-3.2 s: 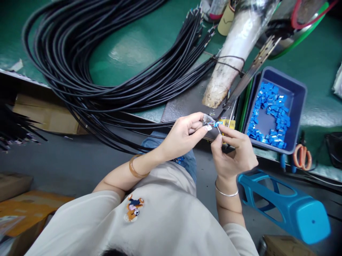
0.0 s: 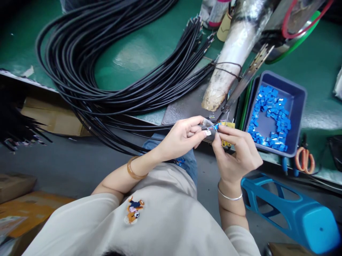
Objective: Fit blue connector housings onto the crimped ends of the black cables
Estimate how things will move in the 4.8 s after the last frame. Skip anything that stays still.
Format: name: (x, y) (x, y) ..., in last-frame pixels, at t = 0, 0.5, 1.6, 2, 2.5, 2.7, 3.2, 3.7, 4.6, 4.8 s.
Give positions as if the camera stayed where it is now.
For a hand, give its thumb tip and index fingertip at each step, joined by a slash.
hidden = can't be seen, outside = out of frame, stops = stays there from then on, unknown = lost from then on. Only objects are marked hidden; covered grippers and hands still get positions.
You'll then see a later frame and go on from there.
black cable: (202, 129) (201, 130) (196, 134) (201, 138) (201, 138) (199, 134) (199, 134) (200, 140) (199, 139) (201, 135)
small blue connector: (216, 127) (216, 128) (216, 138) (215, 142) (214, 141) (216, 137) (215, 134) (216, 140) (214, 138) (216, 135)
thin silver solder wire: (227, 118) (229, 118) hidden hidden (236, 130) (236, 128) (235, 128) (230, 122) (232, 123) (233, 122)
left hand: (213, 133)/(209, 133) (212, 134)/(209, 133) (209, 141)/(203, 142) (209, 144)/(206, 146) (206, 142)/(204, 145) (207, 140)/(204, 141) (206, 138)/(203, 140) (209, 144)/(211, 144) (209, 141)/(205, 145) (210, 138)/(206, 141)
right hand: (217, 135)/(217, 137) (215, 137)/(217, 141) (231, 140)/(233, 140) (222, 145)/(217, 138) (218, 146)/(215, 137) (216, 147)/(213, 139) (216, 145)/(215, 138) (219, 141)/(217, 144) (215, 141)/(214, 139) (232, 143)/(240, 138)

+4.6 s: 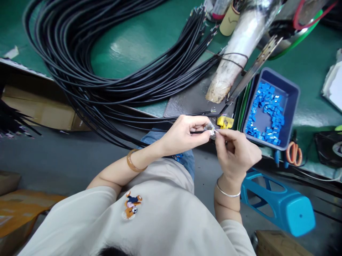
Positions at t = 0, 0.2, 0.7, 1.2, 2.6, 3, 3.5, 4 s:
black cable: (202, 132) (203, 128) (207, 119) (209, 117) (203, 128) (201, 130) (199, 127) (202, 127)
small blue connector: (216, 131) (219, 128) (219, 121) (221, 119) (219, 127) stops
thin silver solder wire: (234, 116) (235, 115) (239, 111) (239, 108) (235, 112) (234, 113) (232, 115) hidden
left hand: (212, 133)/(207, 138) (213, 130)/(208, 134) (214, 122)/(207, 128) (216, 119)/(206, 126) (208, 132)/(206, 135) (207, 134)/(207, 136) (209, 133)/(207, 133) (216, 133)/(207, 134)
right hand: (216, 134)/(217, 132) (234, 135)/(242, 129) (216, 129)/(219, 128) (217, 128)/(219, 126) (212, 131)/(214, 127) (218, 132)/(217, 128) (209, 132)/(210, 133) (223, 134)/(228, 133)

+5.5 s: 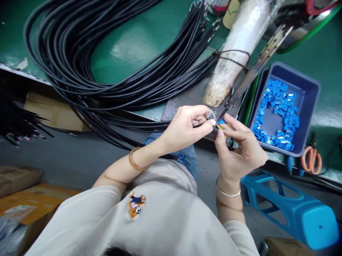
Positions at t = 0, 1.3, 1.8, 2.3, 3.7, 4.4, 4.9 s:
black cable: (206, 121) (205, 123) (204, 123) (206, 122) (200, 132) (206, 123) (207, 119)
small blue connector: (221, 122) (219, 123) (218, 123) (221, 123) (216, 134) (219, 125) (221, 123)
left hand: (214, 121)/(207, 128) (212, 124)/(207, 130) (211, 124)/(206, 130) (214, 122)/(206, 130) (210, 140)/(204, 142) (214, 127)/(209, 132) (215, 125)/(214, 128)
right hand: (217, 132)/(221, 132) (217, 131)/(218, 131) (216, 132)/(218, 134) (218, 131)/(218, 130) (232, 144)/(234, 145) (217, 134)/(219, 135) (219, 133)/(220, 133)

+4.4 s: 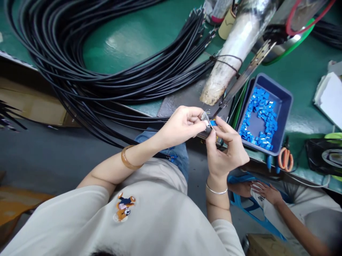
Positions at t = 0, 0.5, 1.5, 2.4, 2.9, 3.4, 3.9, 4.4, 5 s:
black cable: hidden hidden (180, 117) (194, 98) (195, 107) (196, 165) (185, 119) (198, 133) (207, 141)
thin silver solder wire: hidden hidden (233, 118) (259, 114) (262, 89) (265, 85) (264, 85) (273, 92) (274, 92)
left hand: (208, 125)/(203, 129) (209, 122)/(208, 125) (166, 130)/(174, 120) (181, 98)/(187, 97) (181, 112)/(184, 114) (202, 175)/(196, 176) (193, 124)/(197, 122) (210, 141)/(202, 144) (202, 139)/(198, 147)
right hand: (210, 132)/(212, 132) (212, 130)/(213, 130) (219, 148)/(224, 139) (257, 139)/(262, 132) (256, 116)/(261, 116) (264, 115)/(266, 115) (261, 113)/(265, 115) (267, 126)/(270, 126) (272, 128)/(274, 128)

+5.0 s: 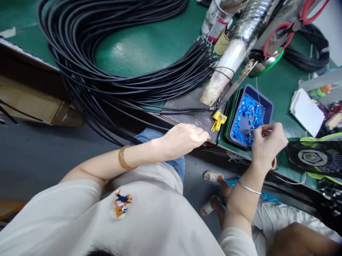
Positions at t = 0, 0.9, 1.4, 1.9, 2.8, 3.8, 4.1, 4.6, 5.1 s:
black cable: (205, 138) (197, 126) (196, 127) (196, 126) (196, 131) (195, 129) (195, 126) (195, 123) (199, 118)
small blue connector: hidden (216, 126) (213, 128) (215, 127) (208, 127) (212, 128) (210, 128) (210, 125) (210, 121)
thin silver solder wire: (259, 100) (223, 115) (222, 115) (221, 116) (216, 119) (214, 120) (216, 119) (215, 119) (219, 115)
left hand: (201, 136)/(197, 143) (204, 133)/(199, 132) (203, 133)/(198, 133) (202, 133)/(199, 131) (204, 133)/(197, 134) (203, 135)/(197, 134) (206, 134)/(198, 131) (203, 129)/(196, 129) (204, 121)/(198, 126)
right hand: (258, 130)/(260, 129) (217, 132)/(216, 131) (216, 133)/(220, 134) (215, 134)/(220, 133) (212, 132)/(215, 133) (215, 133)/(218, 135) (212, 136)/(216, 136) (212, 134)/(215, 134) (206, 129)/(208, 130)

